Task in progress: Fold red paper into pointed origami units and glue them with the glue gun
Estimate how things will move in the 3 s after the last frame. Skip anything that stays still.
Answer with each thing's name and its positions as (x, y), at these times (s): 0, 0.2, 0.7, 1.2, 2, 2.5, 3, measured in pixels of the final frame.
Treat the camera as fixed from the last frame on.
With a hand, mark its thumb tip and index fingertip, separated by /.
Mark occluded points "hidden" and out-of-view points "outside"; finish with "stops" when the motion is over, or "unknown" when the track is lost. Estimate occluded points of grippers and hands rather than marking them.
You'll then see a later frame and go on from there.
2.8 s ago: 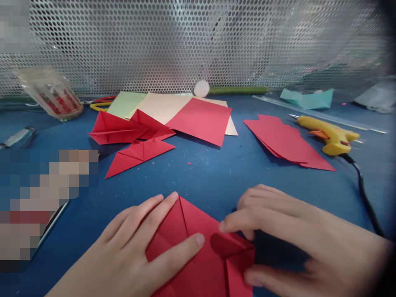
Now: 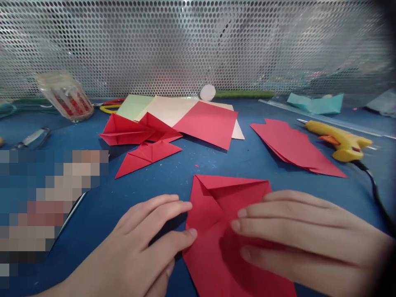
partly folded red origami paper: (230, 238) (232, 232) (223, 227) (221, 226) (213, 218) (209, 217) (215, 216)
left hand: (154, 238)/(193, 239) (152, 239)/(193, 245) (165, 247)/(196, 265) (166, 264)/(205, 263) (187, 268)/(205, 252) (174, 257)/(214, 256) (179, 223)/(190, 209)

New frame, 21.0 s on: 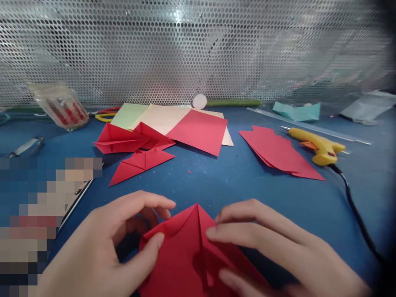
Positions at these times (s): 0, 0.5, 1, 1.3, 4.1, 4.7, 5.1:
partly folded red origami paper: (191, 260) (196, 264) (208, 264) (209, 267) (214, 272) (219, 276) (219, 277)
left hand: (198, 252)/(201, 218) (153, 235)/(187, 248) unknown

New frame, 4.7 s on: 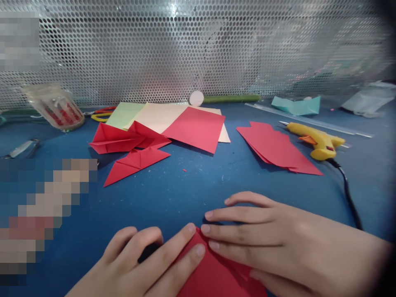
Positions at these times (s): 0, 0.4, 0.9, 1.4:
right hand: (235, 268)/(203, 254) (236, 266)/(201, 257) (245, 259)/(214, 256) (253, 265)/(215, 268)

